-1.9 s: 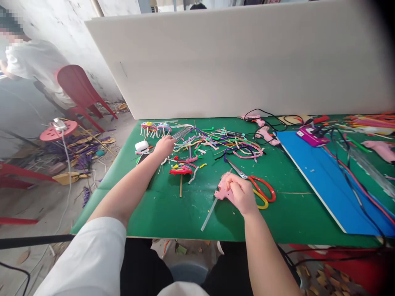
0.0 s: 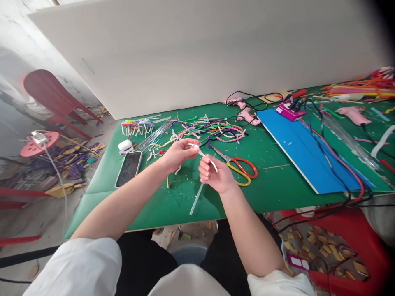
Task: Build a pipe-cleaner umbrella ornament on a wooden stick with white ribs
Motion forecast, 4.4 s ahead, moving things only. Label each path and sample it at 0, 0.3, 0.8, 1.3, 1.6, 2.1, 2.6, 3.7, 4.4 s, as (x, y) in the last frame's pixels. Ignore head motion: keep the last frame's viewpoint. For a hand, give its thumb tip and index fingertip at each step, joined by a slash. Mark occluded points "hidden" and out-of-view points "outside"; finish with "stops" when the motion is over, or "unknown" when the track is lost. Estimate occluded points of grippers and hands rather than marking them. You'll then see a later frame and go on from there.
long white strip: (203, 155) (204, 151) (210, 146) (204, 144) (201, 150) (198, 153) (197, 156) (196, 156) (190, 164)
left hand: (201, 148)/(199, 143) (197, 151)/(198, 142) (189, 134)/(193, 131) (200, 142)/(197, 149) (199, 159)/(203, 159) (199, 163)/(196, 164) (195, 166)/(190, 167) (193, 160)/(193, 163) (189, 167)/(182, 172)
right hand: (205, 153)/(208, 163) (211, 153)/(214, 161) (215, 153)/(219, 161) (207, 152)/(207, 162) (200, 156)/(200, 164) (197, 160)/(198, 167) (197, 160)/(199, 168) (196, 160)/(196, 168) (189, 166)/(193, 173)

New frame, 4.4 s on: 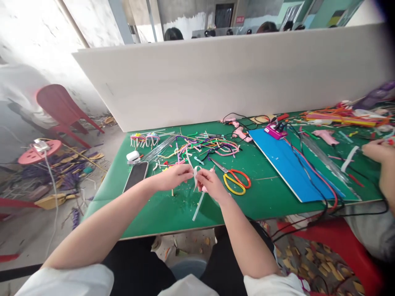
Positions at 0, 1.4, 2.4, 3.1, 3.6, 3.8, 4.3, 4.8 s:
long white strip: (196, 173) (193, 170) (191, 176) (185, 174) (182, 174) (183, 174) (188, 176) (189, 176)
scissors with red and yellow handles: (230, 176) (230, 176) (230, 176) (240, 175) (228, 199) (221, 213) (216, 217) (216, 216)
left hand: (195, 175)/(189, 179) (196, 166)/(197, 161) (186, 200)/(188, 195) (183, 204)/(187, 189) (178, 208)/(184, 188) (178, 209)/(184, 189) (180, 216)/(189, 193) (180, 217)/(189, 193)
right hand: (195, 174)/(198, 181) (191, 193)/(194, 191) (220, 193)/(222, 190) (245, 184)/(250, 178) unknown

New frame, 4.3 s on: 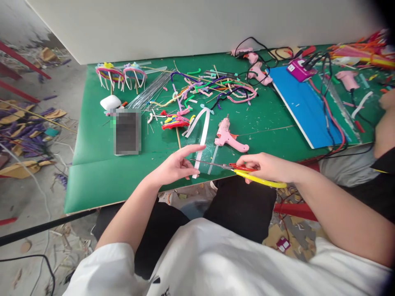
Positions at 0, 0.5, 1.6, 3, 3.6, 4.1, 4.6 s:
scissors with red and yellow handles: (238, 169) (238, 169) (238, 170) (239, 171) (239, 173) (236, 144) (226, 149)
left hand: (201, 173)/(206, 147) (201, 174)/(206, 147) (201, 178)/(207, 149) (202, 179)/(206, 146) (202, 178)/(204, 144) (205, 179)/(209, 146) (197, 164)/(189, 135)
right hand: (244, 176)/(237, 173) (242, 177)/(238, 173) (242, 178)/(238, 175) (240, 180)/(238, 177) (244, 182)/(244, 178) (207, 156)/(222, 157) (202, 160)/(216, 159)

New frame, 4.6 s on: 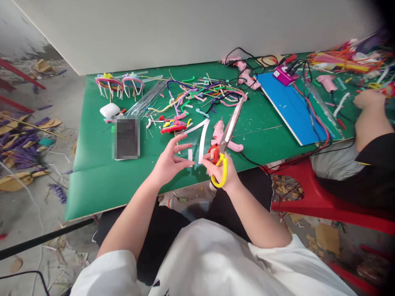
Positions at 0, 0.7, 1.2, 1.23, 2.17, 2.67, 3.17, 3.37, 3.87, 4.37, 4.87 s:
long white strip: (204, 130) (202, 130) (202, 132) (201, 132) (202, 131) (202, 131) (204, 135) (205, 137) (208, 142) stops
scissors with red and yellow handles: (222, 149) (213, 153) (210, 157) (210, 157) (217, 149) (217, 149) (236, 159) (246, 180) (235, 186) stops
short white strip piece: (190, 155) (193, 156) (194, 156) (194, 156) (198, 161) (199, 161) (196, 162) (194, 166) (198, 178) stops
left hand: (195, 164)/(187, 137) (198, 163)/(190, 141) (199, 163)/(192, 142) (198, 163)/(192, 142) (201, 167)/(199, 149) (202, 167)/(199, 151) (201, 165)/(195, 143) (200, 172)/(194, 146) (202, 184)/(202, 160) (203, 186)/(204, 162) (202, 187)/(205, 162)
right hand: (200, 160)/(213, 158) (197, 165)/(207, 162) (196, 165)/(205, 161) (196, 164)/(206, 161) (197, 157)/(209, 155) (196, 158)/(209, 155) (224, 174)/(234, 163) (242, 195)/(250, 187) (233, 199)/(241, 198) (230, 199)/(238, 197) (231, 199)/(238, 197)

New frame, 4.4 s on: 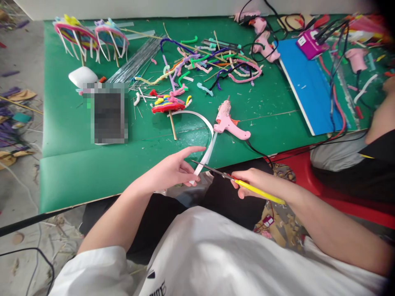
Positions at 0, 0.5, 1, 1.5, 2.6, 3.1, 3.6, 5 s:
long white strip: (211, 128) (211, 129) (210, 129) (210, 131) (203, 121) (200, 121) (198, 122) (197, 123)
scissors with red and yellow handles: (235, 179) (234, 180) (234, 180) (235, 178) (192, 157) (183, 161) (187, 160) (193, 154)
left hand: (201, 180)/(204, 150) (201, 180)/(204, 151) (201, 181)/(206, 154) (195, 181)/(202, 152) (196, 165)/(195, 137) (193, 167)/(198, 142) (189, 171)/(199, 138) (199, 165)/(196, 165)
right hand: (231, 194)/(239, 191) (231, 193)/(239, 191) (230, 192)/(242, 192) (234, 191)/(245, 190) (208, 153)/(198, 153) (197, 156)/(189, 156) (205, 155)/(194, 157) (212, 150)/(201, 151)

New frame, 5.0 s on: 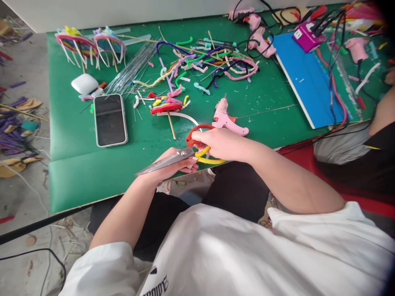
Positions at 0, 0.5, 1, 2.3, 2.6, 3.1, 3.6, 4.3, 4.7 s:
long white strip: (194, 122) (193, 123) (192, 123) (188, 132) (190, 134) stops
scissors with red and yellow handles: (192, 152) (190, 151) (191, 153) (225, 175) stops
left hand: (198, 162)/(196, 163) (196, 163)/(196, 163) (199, 163)/(197, 163) (195, 174)/(197, 178) stops
right hand: (210, 148)/(199, 149) (205, 150)/(197, 149) (202, 150)/(198, 150) (227, 191)/(235, 184) (228, 190)/(237, 183) (228, 189)/(238, 183) (231, 192)/(235, 186) (230, 195)/(231, 187) (229, 194)/(230, 187)

